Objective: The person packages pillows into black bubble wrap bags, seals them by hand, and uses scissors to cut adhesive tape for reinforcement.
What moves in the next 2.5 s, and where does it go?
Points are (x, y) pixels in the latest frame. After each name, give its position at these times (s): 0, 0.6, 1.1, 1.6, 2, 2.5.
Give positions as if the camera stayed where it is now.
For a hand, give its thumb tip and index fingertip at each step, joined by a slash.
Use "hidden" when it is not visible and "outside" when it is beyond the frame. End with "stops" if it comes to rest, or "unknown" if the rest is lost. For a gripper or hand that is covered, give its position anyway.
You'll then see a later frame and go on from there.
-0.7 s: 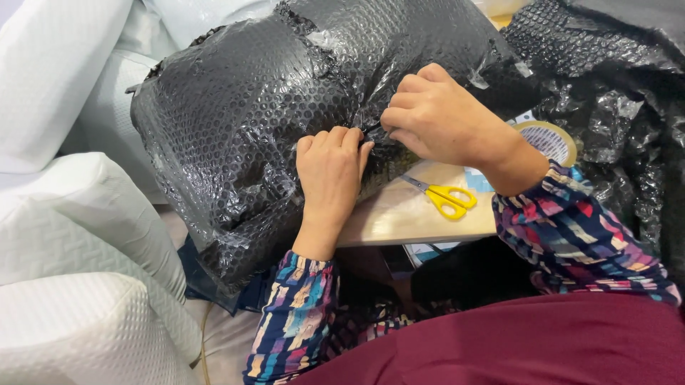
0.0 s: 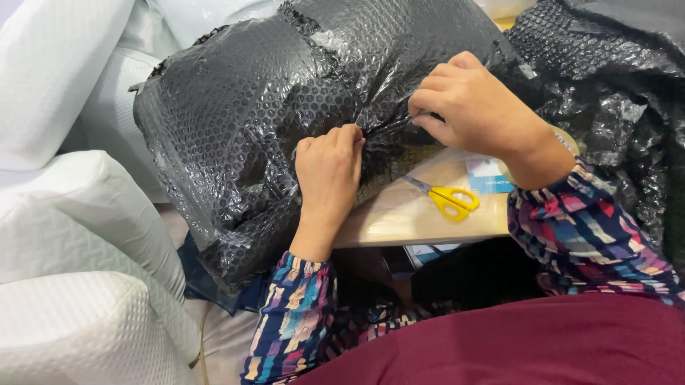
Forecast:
pillow in black bubble wrap bag: (319, 112) (320, 114) (320, 114) (335, 106) (343, 105) (346, 101)
left hand: (358, 139)/(357, 141) (360, 141)/(350, 141) (365, 138)/(360, 125) (373, 153)/(362, 139) (368, 167)/(344, 163) (338, 145)/(353, 144)
right hand: (416, 118)/(423, 118) (374, 138)/(379, 136) (420, 119)/(434, 94) (414, 106)/(424, 86) stops

